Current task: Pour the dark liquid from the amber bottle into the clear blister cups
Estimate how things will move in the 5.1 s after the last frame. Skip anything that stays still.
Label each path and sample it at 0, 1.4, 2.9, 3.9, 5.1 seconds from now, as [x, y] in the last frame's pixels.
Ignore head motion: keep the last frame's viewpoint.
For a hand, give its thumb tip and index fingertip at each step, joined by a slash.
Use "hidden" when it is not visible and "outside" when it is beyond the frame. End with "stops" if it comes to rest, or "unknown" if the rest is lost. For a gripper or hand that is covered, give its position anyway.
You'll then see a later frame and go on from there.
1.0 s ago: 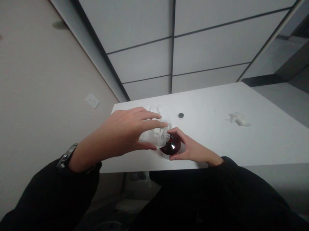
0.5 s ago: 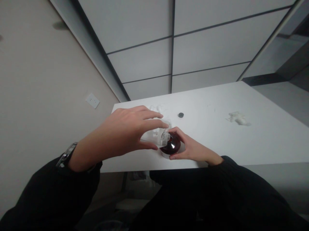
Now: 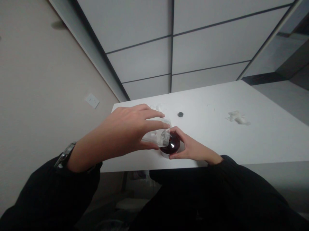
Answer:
clear square glass bottle: [156, 135] [166, 134] [147, 135] [148, 130] [165, 130]
left hand: [157, 142]/[168, 128] [170, 145]/[176, 135] [149, 151]/[145, 113] [151, 147]/[142, 111] [166, 142]/[173, 109]

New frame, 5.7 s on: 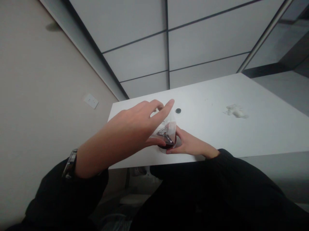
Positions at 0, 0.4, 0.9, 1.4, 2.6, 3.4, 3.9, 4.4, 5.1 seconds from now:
clear square glass bottle: [164, 128] [166, 130] [168, 130] [151, 128] [164, 128] [168, 129] [164, 128] [139, 131] [145, 127]
left hand: [169, 139]/[172, 107] [169, 136]/[177, 109] [165, 132]/[179, 107] [156, 147]/[139, 102] [161, 139]/[178, 108] [168, 138]/[183, 110] [162, 139]/[176, 106] [142, 145]/[138, 117] [147, 136]/[144, 123]
right hand: [165, 153]/[159, 127] [164, 154]/[159, 127] [164, 153]/[160, 129] [165, 154]/[160, 129] [165, 153]/[159, 127] [164, 153]/[158, 129] [164, 153]/[159, 125] [165, 154]/[160, 130] [171, 154]/[165, 130]

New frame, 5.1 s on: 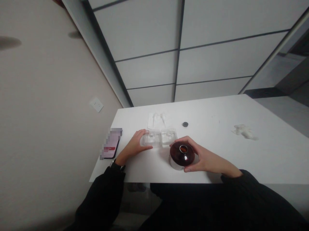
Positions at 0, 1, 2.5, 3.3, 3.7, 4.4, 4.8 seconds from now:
amber bottle: [182, 155] [198, 156] [189, 152] [175, 160] stops
clear square glass bottle: [168, 137] [168, 137] [157, 163] [151, 160] [152, 157] stops
left hand: [152, 147]/[149, 133] [160, 146]/[153, 122] [158, 173]/[151, 149] [152, 172]/[145, 140] [157, 169]/[150, 140] [159, 168]/[158, 139] [160, 168]/[162, 139]
right hand: [183, 173]/[175, 145] [197, 172]/[189, 143] [188, 168]/[182, 140] [177, 180]/[168, 148] [176, 179]/[167, 147] stops

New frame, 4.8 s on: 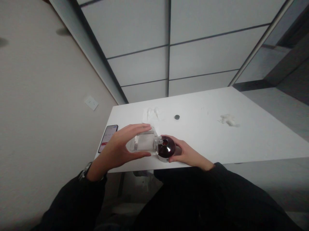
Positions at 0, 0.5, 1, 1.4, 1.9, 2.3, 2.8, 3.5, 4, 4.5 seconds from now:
left hand: [150, 153]/[151, 129] [150, 153]/[152, 129] [150, 154]/[152, 129] [150, 154]/[152, 132] [150, 153]/[153, 133] [150, 152]/[154, 134] stops

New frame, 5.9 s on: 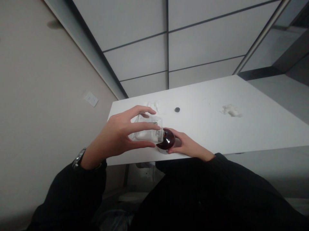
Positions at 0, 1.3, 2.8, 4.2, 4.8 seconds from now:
clear square glass bottle: [149, 130] [158, 130] [168, 133] [153, 129] [144, 138]
left hand: [153, 141]/[159, 129] [162, 143]/[169, 134] [170, 143]/[173, 136] [159, 139]/[162, 131] [148, 155]/[138, 127]

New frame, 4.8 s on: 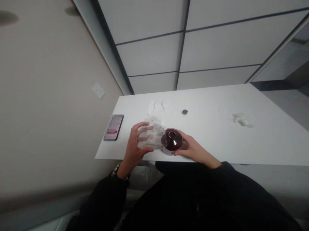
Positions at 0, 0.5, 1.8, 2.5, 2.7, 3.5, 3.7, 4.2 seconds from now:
amber bottle: [172, 141] [171, 141] [171, 144] [171, 144] [171, 143] [176, 139] [183, 138] [193, 130]
clear square glass bottle: [151, 136] [145, 134] [175, 128] [181, 129] [176, 124] [169, 113] [170, 118] [167, 120]
left hand: [155, 154]/[145, 124] [149, 147]/[133, 122] [177, 135]/[193, 111] [187, 139]/[203, 118] [174, 135]/[189, 107] [167, 124]/[169, 101] [168, 126]/[172, 111] [165, 134]/[165, 111]
right hand: [170, 156]/[166, 130] [170, 154]/[166, 130] [170, 153]/[166, 134] [170, 153]/[167, 137] [170, 152]/[166, 131] [176, 153]/[171, 128] [183, 152]/[177, 127] [192, 140]/[189, 120]

